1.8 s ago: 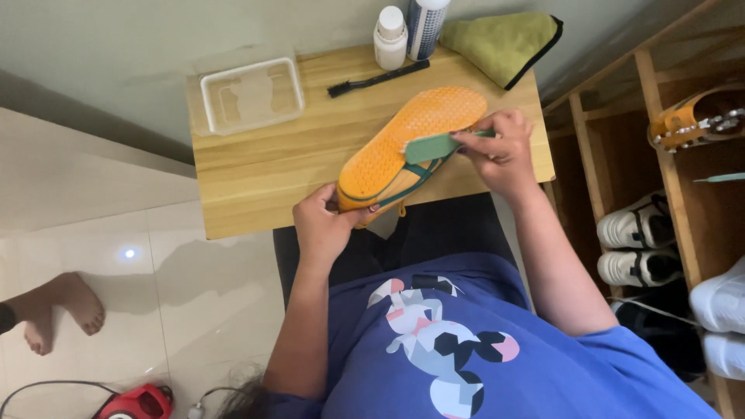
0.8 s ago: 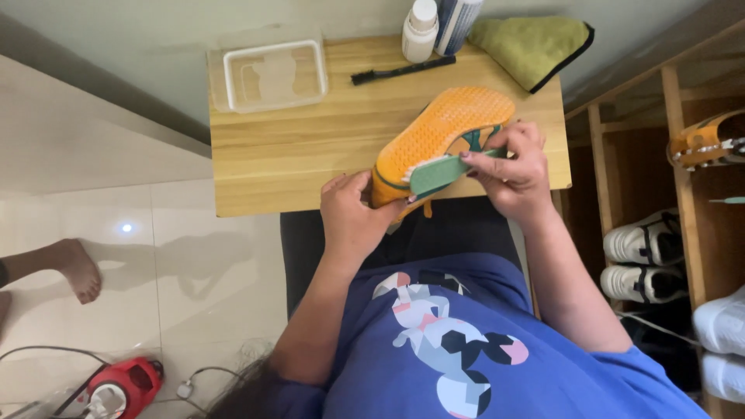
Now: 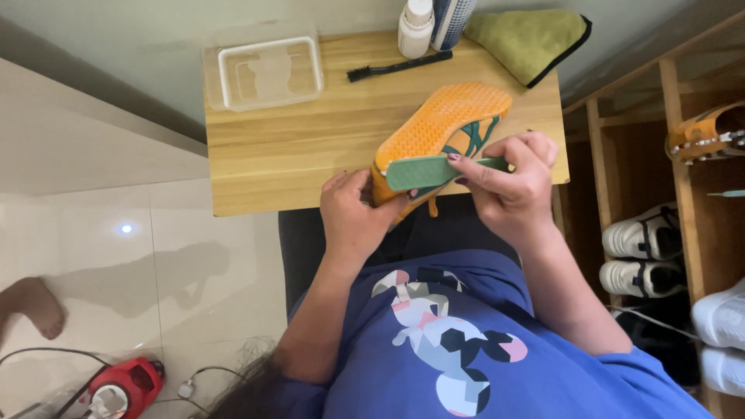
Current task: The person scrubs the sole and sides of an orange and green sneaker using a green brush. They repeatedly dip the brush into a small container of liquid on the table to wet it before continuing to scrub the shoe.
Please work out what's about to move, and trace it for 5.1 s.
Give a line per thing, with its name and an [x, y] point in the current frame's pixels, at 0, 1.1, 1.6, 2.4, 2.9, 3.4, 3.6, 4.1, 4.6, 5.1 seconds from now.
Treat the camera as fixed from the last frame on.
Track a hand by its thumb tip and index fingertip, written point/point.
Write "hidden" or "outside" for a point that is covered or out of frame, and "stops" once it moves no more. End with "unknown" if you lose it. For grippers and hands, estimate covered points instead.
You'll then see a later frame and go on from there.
orange and green sneaker: [434, 140] [404, 161] [394, 161] [397, 157] [403, 163] [392, 168] [393, 168] [391, 170] [414, 175] [425, 181]
green scrubbing brush: [433, 171] [492, 125] [504, 129] [503, 128] [503, 123] [508, 118] [502, 117] [482, 120] [474, 179] [512, 155]
left hand: [406, 196]/[383, 182] [363, 209]/[347, 188] [354, 199]/[339, 182] [341, 210]/[330, 178] [311, 189]/[337, 185] [310, 186]/[338, 202] [309, 187]/[338, 201] [302, 192]/[338, 200] [347, 205]/[383, 219] [365, 212]/[401, 221]
right hand: [456, 170]/[452, 163] [509, 131]/[509, 120] [520, 142]/[521, 128] [521, 144]/[519, 128] [517, 144]/[517, 121] [525, 138]/[524, 119] [515, 135]/[513, 117] [495, 139]/[494, 118] [497, 180]/[486, 165] [534, 163]/[524, 144]

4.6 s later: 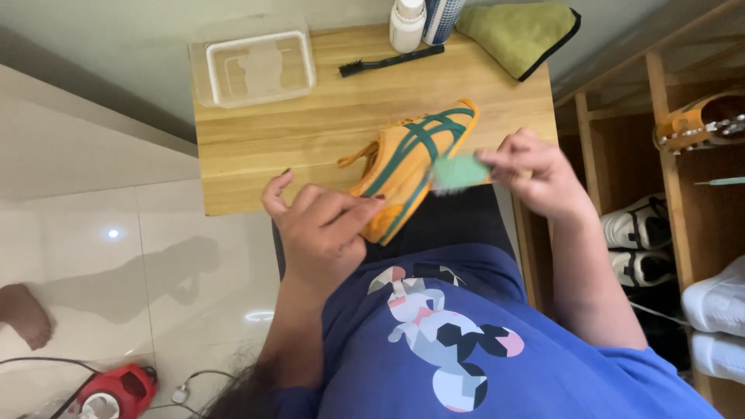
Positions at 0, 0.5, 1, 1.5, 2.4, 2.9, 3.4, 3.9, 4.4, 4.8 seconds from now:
orange and green sneaker: [410, 165] [422, 171] [441, 171] [439, 174] [327, 194] [311, 192] [316, 190] stops
green scrubbing brush: [468, 171] [505, 146] [500, 183] [518, 124] [329, 40] [298, 48] [290, 54] [301, 59] [306, 59] [312, 57]
left hand: [343, 197]/[380, 210] [362, 204]/[398, 212] [405, 204]/[425, 222] [389, 208]/[422, 221] [263, 241]/[301, 237] [254, 252]/[287, 239] stops
right hand: [491, 172]/[480, 156] [527, 154]/[517, 135] [525, 179]/[512, 163] [535, 137]/[529, 116] [363, 46]/[340, 29] [318, 47]/[306, 43] [327, 48]/[302, 39] [337, 56]/[316, 46] [339, 57]/[320, 47] [346, 59]/[329, 38]

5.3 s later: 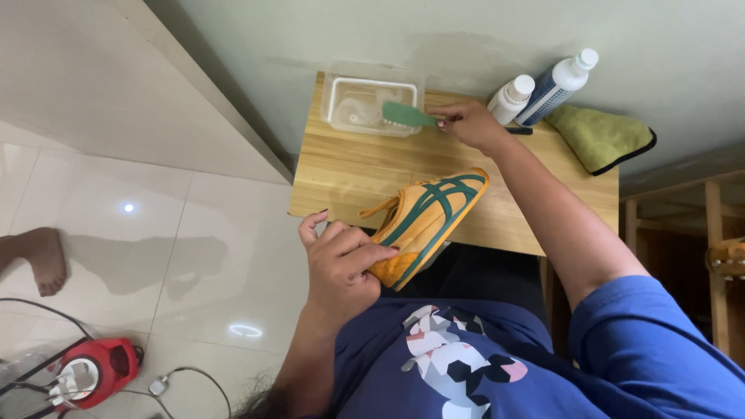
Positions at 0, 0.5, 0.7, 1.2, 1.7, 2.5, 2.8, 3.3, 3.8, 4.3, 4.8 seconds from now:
orange and green sneaker: [426, 222] [426, 221] [426, 222] [425, 222] [427, 221] [475, 221] [474, 222] [492, 226] stops
green scrubbing brush: [414, 116] [409, 105] [411, 119] [407, 114] [412, 114] [556, 208] [530, 234] [510, 261] [532, 232] [518, 258] [546, 214]
left hand: [352, 258]/[395, 258] [354, 251]/[393, 258] [354, 250]/[393, 257] [351, 252]/[392, 258] [352, 253]/[389, 256] [413, 230]/[426, 264] [411, 229]/[423, 262] [435, 234]/[455, 268] [441, 234]/[457, 270] [428, 252]/[464, 266] [419, 253]/[456, 266]
right hand: [441, 121]/[430, 109] [438, 120]/[426, 96] [437, 128]/[427, 102] [438, 126]/[432, 93] [440, 122]/[433, 92] [569, 210]/[575, 191] [541, 226]/[549, 195] [520, 247]/[530, 209] [545, 223]/[550, 188] [535, 246]/[536, 206] [562, 210]/[570, 175]

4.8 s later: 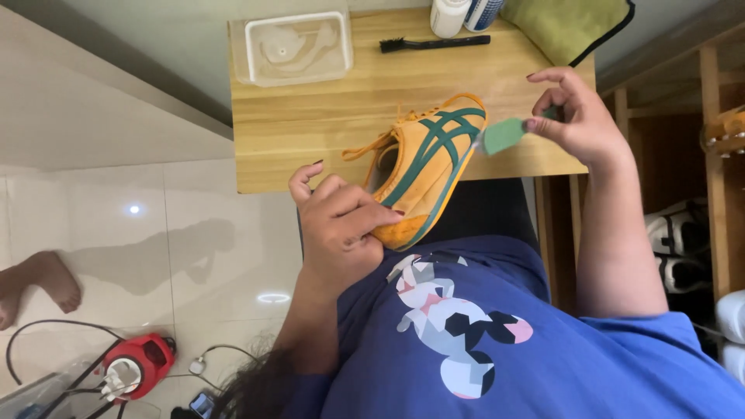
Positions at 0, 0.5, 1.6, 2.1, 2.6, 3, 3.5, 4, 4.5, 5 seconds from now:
orange and green sneaker: [426, 170] [412, 167] [402, 165] [403, 165] [411, 168] [413, 170] [422, 173] [426, 166] [415, 148] [409, 133]
green scrubbing brush: [510, 133] [485, 138] [497, 121] [495, 118] [484, 146] [493, 138] [481, 167] [476, 172] [486, 141] [480, 107]
left hand: [356, 215]/[396, 221] [356, 196]/[375, 219] [335, 201]/[358, 213] [338, 202]/[360, 215] [347, 203]/[371, 219] [339, 210]/[375, 222] [352, 214]/[389, 231] [363, 207]/[391, 228] [367, 204]/[356, 185] [373, 199]/[348, 168]
right hand: [525, 124]/[530, 82] [500, 131]/[504, 73] [508, 119]/[532, 65] [510, 117]/[527, 71] [496, 140]/[512, 84] [512, 127]/[529, 67] [498, 152]/[501, 87] [491, 155]/[497, 104] [501, 136]/[505, 117] [501, 114]/[503, 103]

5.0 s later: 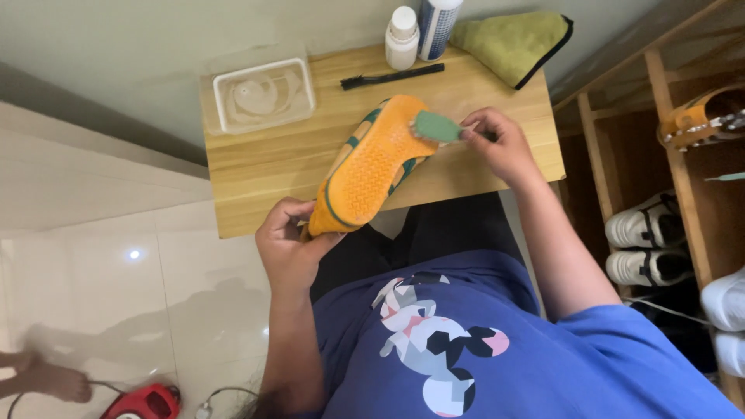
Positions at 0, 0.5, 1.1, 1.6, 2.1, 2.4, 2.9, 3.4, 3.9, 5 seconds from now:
orange and green sneaker: [372, 165] [383, 159] [380, 157] [381, 159] [383, 160] [383, 159] [384, 155] [392, 156] stops
green scrubbing brush: [443, 129] [445, 125] [428, 129] [408, 138] [405, 141] [400, 149] [398, 162] [424, 164] [436, 180] [448, 165]
left hand: [346, 231]/[317, 205] [365, 221]/[336, 203] [368, 221]/[341, 205] [370, 211]/[342, 202] [373, 213]/[347, 203] [374, 209]/[347, 204] [374, 210]/[347, 201] [382, 219]/[355, 209] stops
right hand: [464, 133]/[464, 123] [470, 140]/[464, 130] [453, 151]/[447, 143] [430, 167]/[426, 157] [427, 170]/[423, 158] [424, 175]/[421, 162] [428, 175]/[440, 182] [451, 155]/[444, 150] [464, 161]/[461, 163] [470, 144]/[468, 143]

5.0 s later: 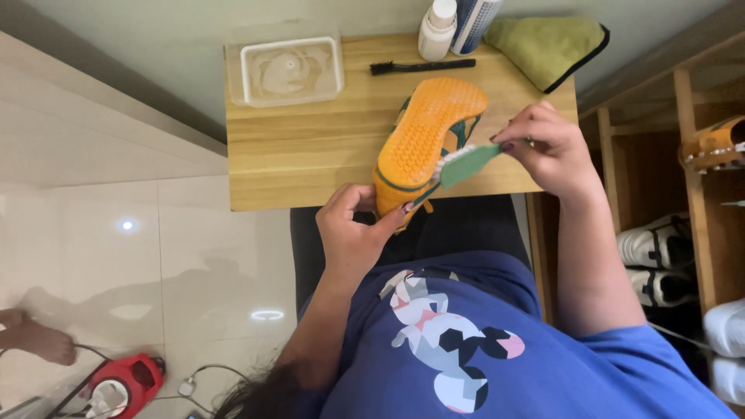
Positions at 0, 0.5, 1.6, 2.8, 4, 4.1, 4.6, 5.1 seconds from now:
orange and green sneaker: [425, 143] [430, 142] [420, 149] [418, 152] [393, 152] [391, 153] [389, 154] [385, 154]
green scrubbing brush: [474, 161] [457, 169] [477, 130] [470, 122] [488, 100] [485, 101] [486, 95] [468, 106]
left hand: [407, 208]/[383, 196] [414, 210]/[388, 199] [389, 214]/[372, 204] [382, 216]/[371, 208] [354, 193]/[335, 184] [351, 192]/[333, 184] stops
right hand: [498, 142]/[497, 140] [479, 146]/[475, 148] [502, 145]/[489, 127] [494, 139]/[486, 122] [507, 120]/[501, 104] [507, 121]/[500, 105] [504, 115]/[498, 97] [483, 128]/[484, 106]

